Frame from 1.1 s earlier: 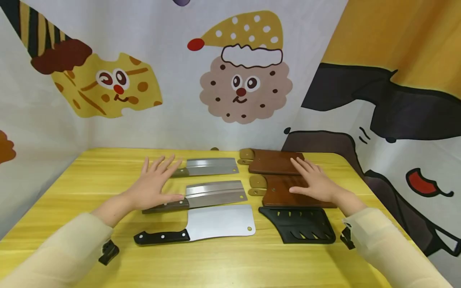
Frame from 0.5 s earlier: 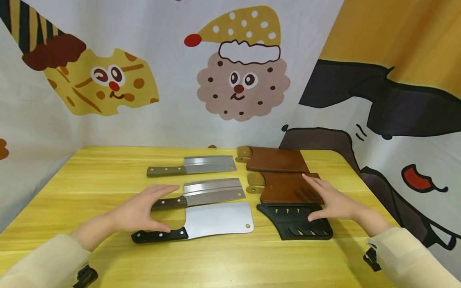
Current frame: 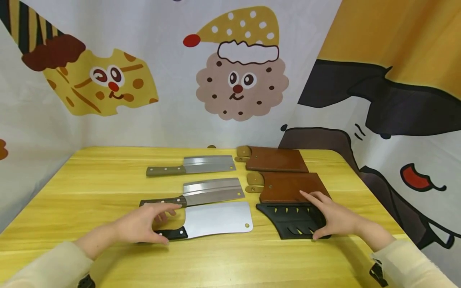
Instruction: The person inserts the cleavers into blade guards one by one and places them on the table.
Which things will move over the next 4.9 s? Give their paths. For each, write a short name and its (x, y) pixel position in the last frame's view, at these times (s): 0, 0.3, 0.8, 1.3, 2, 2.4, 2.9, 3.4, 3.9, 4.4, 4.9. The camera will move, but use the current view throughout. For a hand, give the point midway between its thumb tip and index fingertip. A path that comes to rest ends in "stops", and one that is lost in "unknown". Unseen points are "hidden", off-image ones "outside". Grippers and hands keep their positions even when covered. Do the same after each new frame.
black-handled cleaver: (200, 222) (200, 222) (197, 224) (196, 200) (199, 198) (199, 199) (201, 201) (209, 203) (214, 203) (220, 204) (228, 206)
black plastic blade guard: (298, 221) (299, 221) (302, 228) (298, 202) (295, 198) (295, 198) (294, 201) (285, 203) (281, 203) (275, 203) (266, 205)
left hand: (176, 225) (176, 233) (171, 239) (169, 217) (172, 213) (172, 214) (173, 216) (182, 217) (187, 218) (195, 218) (203, 219)
right hand: (307, 215) (309, 224) (311, 228) (308, 206) (305, 201) (306, 201) (304, 204) (296, 204) (292, 204) (287, 205) (279, 206)

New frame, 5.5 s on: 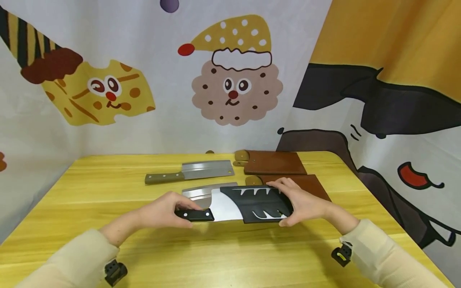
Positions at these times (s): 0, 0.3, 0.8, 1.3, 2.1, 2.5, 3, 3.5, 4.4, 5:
black-handled cleaver: (225, 207) (227, 205) (231, 208) (237, 212) (231, 231) stops
black plastic blade guard: (261, 204) (262, 203) (266, 205) (258, 210) (253, 228) (256, 231) stops
cleaver with dark wooden handle: (195, 198) (195, 198) (195, 198) (195, 198) (195, 198) (195, 198) (195, 198) (197, 200) (197, 198) (195, 189)
brown leather blade sheath: (302, 185) (302, 185) (302, 185) (302, 185) (302, 185) (302, 185) (302, 185) (290, 189) (298, 192) (298, 190)
left hand: (199, 222) (191, 216) (197, 220) (201, 222) (197, 243) (190, 225) (177, 204) (173, 212) (172, 210) (166, 201)
right hand: (274, 205) (276, 203) (277, 206) (270, 211) (263, 229) (268, 220) (288, 185) (293, 190) (296, 195) (296, 194)

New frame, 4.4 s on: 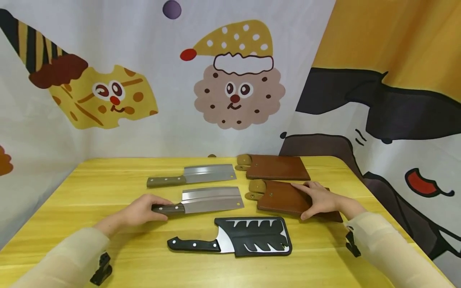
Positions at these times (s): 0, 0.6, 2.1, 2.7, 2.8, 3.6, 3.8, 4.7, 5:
cleaver with dark wooden handle: (196, 202) (194, 192) (209, 194) (216, 193) (218, 193) (224, 190) (226, 190) (232, 189) (230, 190)
brown leather blade sheath: (295, 199) (292, 197) (280, 195) (272, 193) (271, 193) (263, 192) (261, 191) (256, 191) (249, 192)
left hand: (172, 214) (167, 205) (183, 203) (190, 201) (191, 201) (199, 199) (201, 198) (210, 198) (214, 197)
right hand: (299, 201) (298, 199) (283, 195) (275, 194) (274, 193) (267, 192) (265, 193) (258, 192) (252, 193)

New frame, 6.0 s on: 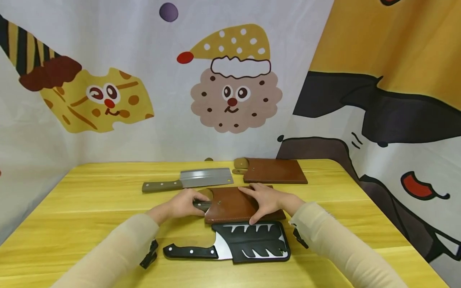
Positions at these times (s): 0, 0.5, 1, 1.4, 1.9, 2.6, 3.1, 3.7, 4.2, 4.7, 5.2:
cleaver with light wooden handle: (192, 179) (192, 179) (192, 179) (192, 177) (192, 177) (193, 176) (190, 174) (189, 168) (188, 168) (191, 169) (198, 169)
brown leather blade sheath: (272, 170) (272, 170) (272, 170) (267, 169) (268, 171) (269, 171) (270, 169) (271, 169) (265, 172) (260, 173) (255, 172)
left hand: (208, 209) (195, 184) (182, 177) (174, 180) (174, 184) (171, 185) (169, 182) (166, 175) (166, 174) (169, 175) (177, 175)
right hand: (244, 205) (250, 185) (267, 164) (273, 171) (278, 172) (277, 175) (278, 172) (280, 170) (274, 173) (269, 173) (263, 172)

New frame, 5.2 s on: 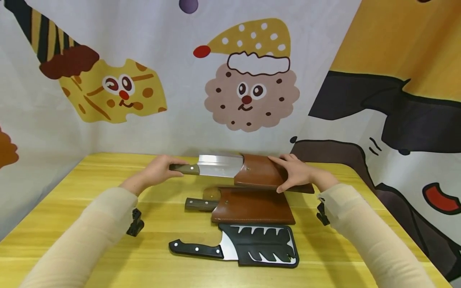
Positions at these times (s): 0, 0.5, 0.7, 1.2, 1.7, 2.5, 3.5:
cleaver with light wooden handle: (210, 166) (220, 166) (221, 167) (226, 167) (230, 167) (230, 167) (226, 173)
brown leather blade sheath: (268, 172) (263, 171) (261, 170) (255, 170) (253, 171) (246, 170) (241, 176)
left hand: (187, 171) (197, 171) (199, 171) (205, 172) (209, 172) (213, 171) (210, 176)
right hand: (275, 174) (269, 172) (267, 172) (261, 172) (258, 171) (249, 170) (243, 178)

